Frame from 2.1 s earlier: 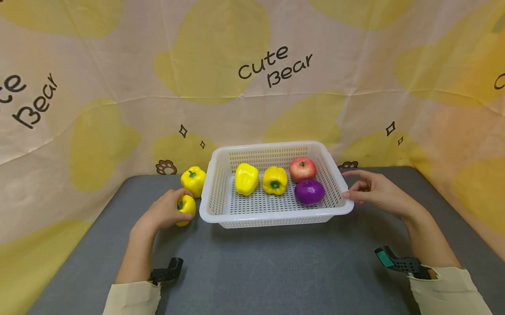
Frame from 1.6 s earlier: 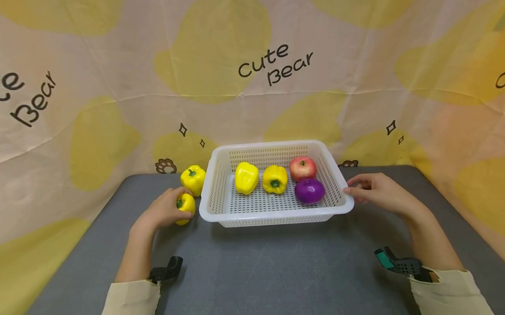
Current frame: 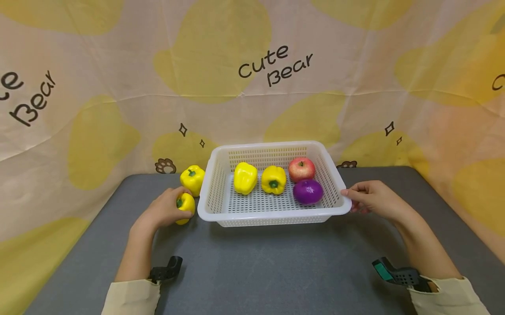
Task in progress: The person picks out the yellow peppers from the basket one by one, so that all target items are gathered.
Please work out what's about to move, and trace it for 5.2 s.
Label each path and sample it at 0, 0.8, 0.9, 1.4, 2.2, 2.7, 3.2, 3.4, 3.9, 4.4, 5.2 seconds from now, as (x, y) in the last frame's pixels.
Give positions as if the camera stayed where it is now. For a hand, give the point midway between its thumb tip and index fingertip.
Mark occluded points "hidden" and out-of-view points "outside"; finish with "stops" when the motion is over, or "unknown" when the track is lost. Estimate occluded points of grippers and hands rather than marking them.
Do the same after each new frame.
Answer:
left hand: (188, 207) (181, 199) (182, 197) (184, 192) (186, 176) (225, 163) (248, 160) (249, 163) (252, 168) (249, 173) (251, 180)

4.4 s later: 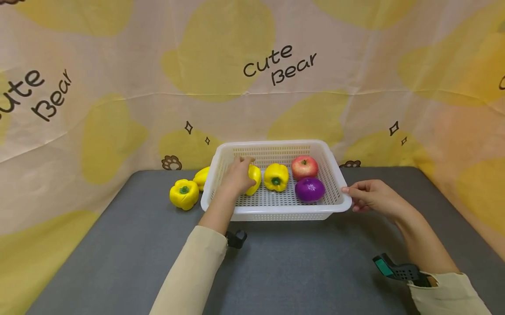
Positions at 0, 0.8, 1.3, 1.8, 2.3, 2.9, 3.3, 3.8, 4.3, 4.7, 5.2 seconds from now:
yellow bell pepper: (251, 179) (249, 184) (246, 172) (217, 172) (174, 171) (161, 170) (154, 168) (151, 175) (151, 181) (153, 183) (153, 187)
left hand: (252, 171) (254, 177) (248, 163) (216, 166) (172, 163) (159, 163) (150, 164) (147, 172) (147, 179) (148, 181) (147, 185)

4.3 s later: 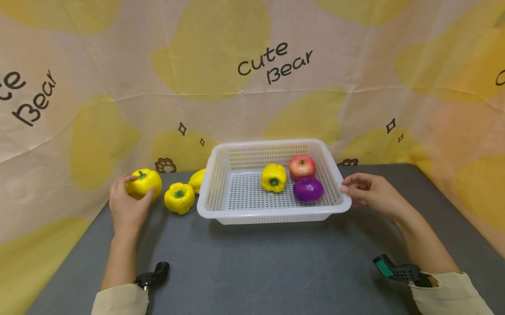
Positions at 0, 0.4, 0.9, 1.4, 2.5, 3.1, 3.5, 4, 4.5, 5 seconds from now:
yellow bell pepper: (144, 186) (146, 188) (147, 192) (147, 193) hidden (146, 194) stops

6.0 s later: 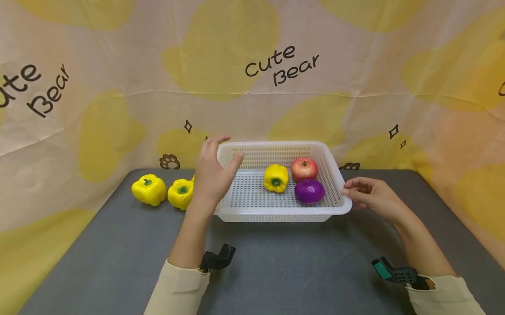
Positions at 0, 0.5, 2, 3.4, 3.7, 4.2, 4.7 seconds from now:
yellow bell pepper: (276, 179) (276, 179) (280, 183) (285, 186) (284, 191) stops
left hand: (233, 146) (277, 155) (283, 182) (284, 177) (280, 177) (290, 182) (288, 184)

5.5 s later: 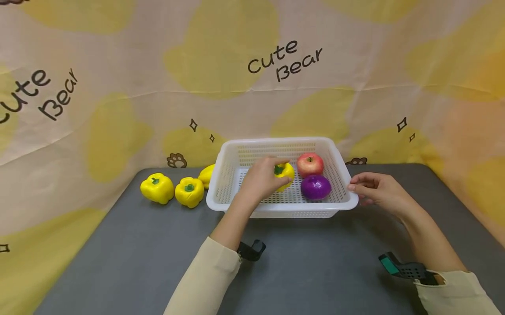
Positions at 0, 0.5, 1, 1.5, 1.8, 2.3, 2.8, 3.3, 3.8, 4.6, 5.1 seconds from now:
yellow bell pepper: (157, 188) (157, 188) (157, 188) (157, 188) (157, 188) (157, 188) (157, 188) (157, 188) (157, 188) (184, 167) (186, 166)
yellow bell pepper: (282, 176) (263, 170) (206, 172) (177, 191) (160, 199) (140, 209) (143, 214) (146, 217) (148, 213) (155, 199) (161, 192)
left hand: (287, 170) (269, 165) (212, 169) (182, 186) (165, 193) (143, 200) (147, 204) (150, 207) (150, 203) (157, 189) (163, 183)

